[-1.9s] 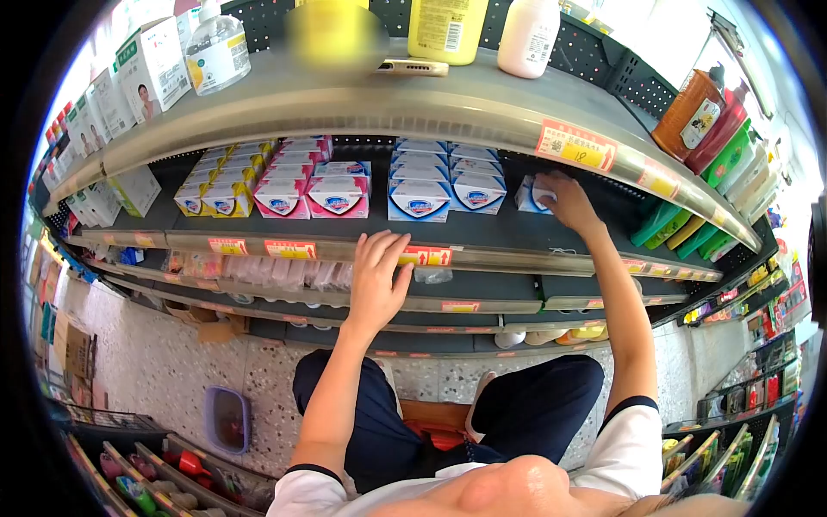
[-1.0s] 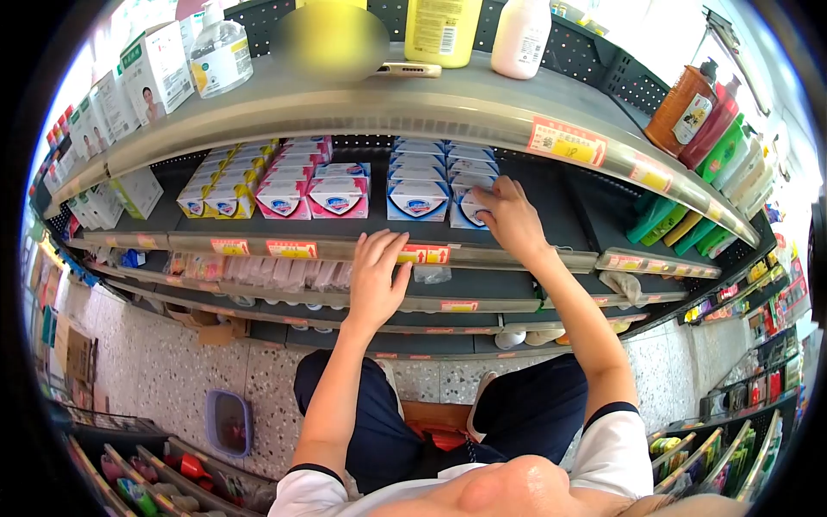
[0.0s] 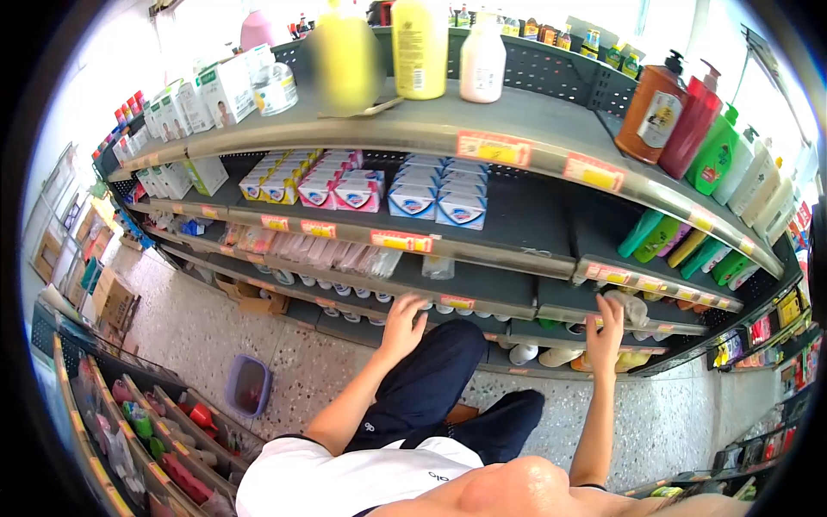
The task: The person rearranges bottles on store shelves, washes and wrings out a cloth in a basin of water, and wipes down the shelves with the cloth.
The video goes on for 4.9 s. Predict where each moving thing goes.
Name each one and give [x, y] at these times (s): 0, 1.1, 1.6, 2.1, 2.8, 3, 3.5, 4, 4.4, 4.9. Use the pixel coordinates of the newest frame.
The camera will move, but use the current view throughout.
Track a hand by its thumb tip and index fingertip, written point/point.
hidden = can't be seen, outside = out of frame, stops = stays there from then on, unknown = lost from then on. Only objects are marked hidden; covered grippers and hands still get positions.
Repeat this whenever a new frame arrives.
wooden chair: [461, 415] [461, 415] [461, 415] [461, 415] [386, 504] [415, 510] [494, 516] [519, 512] [524, 512] [513, 515]
red plastic stool: [420, 432] [420, 432] [420, 432] [420, 432] [423, 455] [454, 461] [529, 465] [559, 467] [559, 469] [540, 472]
left hand: [425, 316]/[425, 302] [587, 342]/[585, 335] [539, 379]/[529, 372] outside outside outside outside outside outside [540, 516]/outside
right hand: [593, 314]/[600, 295] [667, 366]/[668, 356] [629, 351]/[622, 345] [528, 421]/[519, 418] [460, 417]/[455, 424] [485, 420]/[479, 427] [557, 416]/[555, 420] [609, 362]/[609, 364] [608, 354]/[600, 349] [536, 370]/[527, 366]

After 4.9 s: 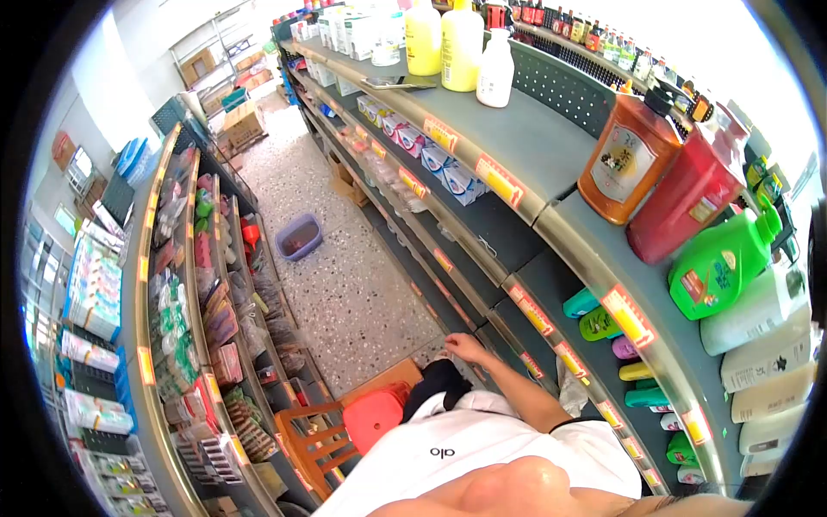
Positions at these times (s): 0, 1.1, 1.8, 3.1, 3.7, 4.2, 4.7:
wooden chair: [336, 430] hidden [432, 403] stops
red plastic stool: [375, 417] hidden hidden hidden hidden hidden [410, 403]
left hand: [346, 451]/[344, 451] [380, 374]/[377, 376] [378, 351]/[380, 349] [452, 295]/[460, 290] [578, 299]/[593, 278] [593, 289]/[603, 288] [575, 310]/[584, 286]
right hand: [443, 347]/[444, 341] [491, 396]/[495, 393] [485, 428]/[489, 423] [511, 408]/[518, 401] [563, 341]/[583, 340] [564, 315]/[592, 313] [565, 324]/[584, 319]

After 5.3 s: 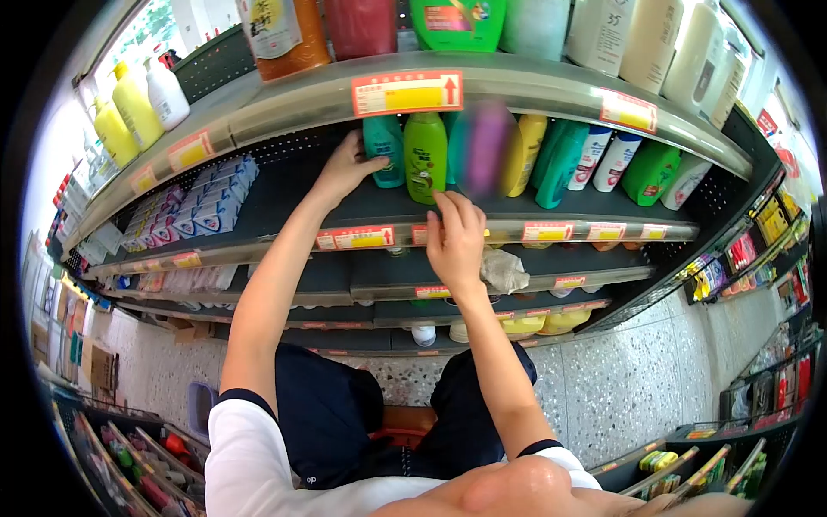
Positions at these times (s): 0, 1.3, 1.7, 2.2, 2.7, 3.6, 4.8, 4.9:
lime green shampoo bottle: [425, 156] [361, 163] [272, 173] [261, 174] [261, 168] [248, 176] [243, 181] [243, 181]
left hand: [388, 159]/[375, 130] [369, 182]/[364, 158] [275, 182]/[276, 167] [263, 173]/[261, 158] [280, 174]/[243, 169] [267, 184]/[240, 181] [483, 174]/[479, 139] [508, 174]/[498, 143]
right hand: [434, 215]/[437, 193] [384, 221]/[388, 196] [341, 235]/[341, 211] [341, 233]/[341, 212] [342, 233]/[340, 212] [344, 237]/[341, 214] [488, 197]/[501, 178] [505, 197]/[522, 179]

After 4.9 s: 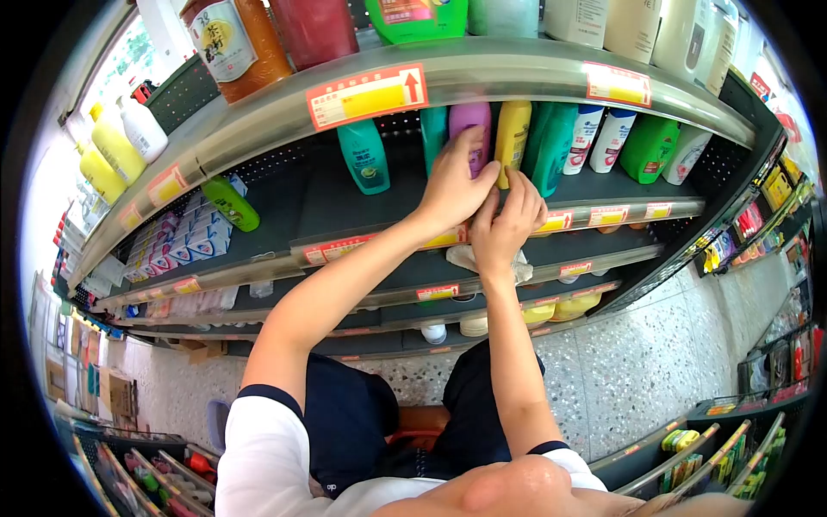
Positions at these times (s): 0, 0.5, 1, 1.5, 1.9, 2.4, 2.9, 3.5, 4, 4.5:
yellow shampoo bottle: [512, 140] [525, 134] [465, 151] [415, 160] [376, 167] [254, 190] [249, 193] [252, 189] [247, 189] [243, 193]
left hand: [494, 167]/[481, 134] [524, 162]/[507, 151] [476, 184]/[455, 165] [426, 196]/[408, 158] [399, 199]/[368, 168] [274, 192]/[250, 188] [268, 198]/[244, 199] [273, 200]/[245, 208] [271, 200]/[241, 210] [258, 208]/[232, 213]
right hand: [494, 192]/[510, 171] [507, 195]/[530, 169] [464, 205]/[485, 172] [423, 204]/[437, 172] [393, 216]/[404, 182] [349, 233]/[358, 201] [347, 233]/[357, 204] unknown

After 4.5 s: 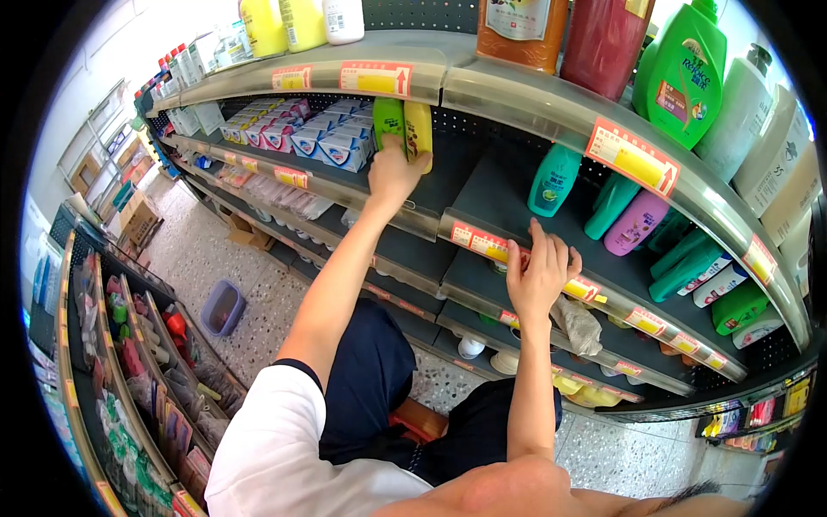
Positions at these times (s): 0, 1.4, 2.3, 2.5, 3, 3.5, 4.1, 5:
purple shampoo bottle: [636, 222] [636, 222] [636, 222] [636, 222] [636, 222] [639, 228] [569, 223] [439, 143]
left hand: [425, 156]/[395, 143] [378, 125]/[392, 109] [359, 154]/[366, 120] [356, 145]/[349, 112] [397, 199]/[394, 181] [408, 199]/[405, 184] [391, 199]/[388, 184] unknown
right hand: [516, 241]/[535, 222] [408, 153]/[418, 143] [404, 153]/[415, 145] [408, 154]/[423, 133] [595, 237]/[607, 216] [636, 221]/[653, 215] [549, 235]/[571, 209] [428, 144]/[442, 132]

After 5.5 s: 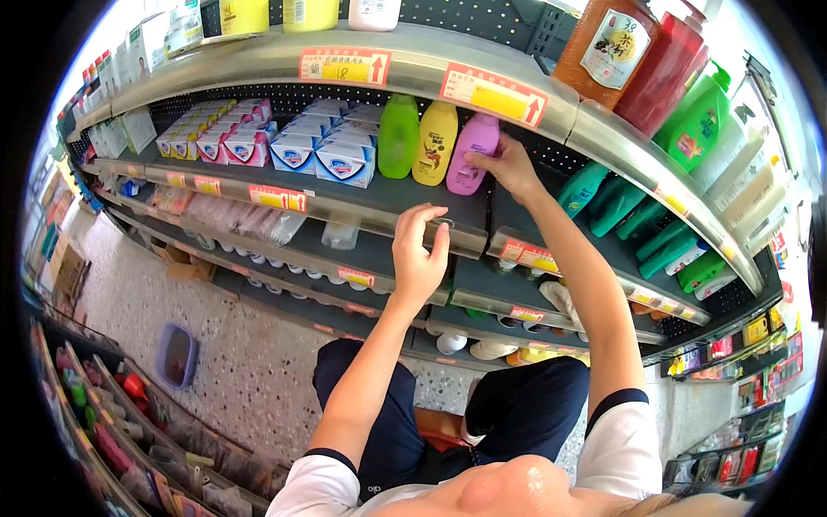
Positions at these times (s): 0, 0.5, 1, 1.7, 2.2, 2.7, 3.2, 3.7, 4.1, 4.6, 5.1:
black shampoo bottle: hidden hidden hidden hidden [636, 234] [560, 199] [532, 180] [532, 178] [524, 171] stops
right hand: [467, 157]/[471, 139] [513, 187]/[526, 157] [632, 224]/[649, 211] [650, 201]/[654, 193] [648, 233]/[663, 223] [569, 183]/[588, 174] [540, 145]/[563, 126] [523, 190]/[534, 179] [515, 184]/[524, 173] [572, 209]/[591, 193] [565, 207]/[580, 187]

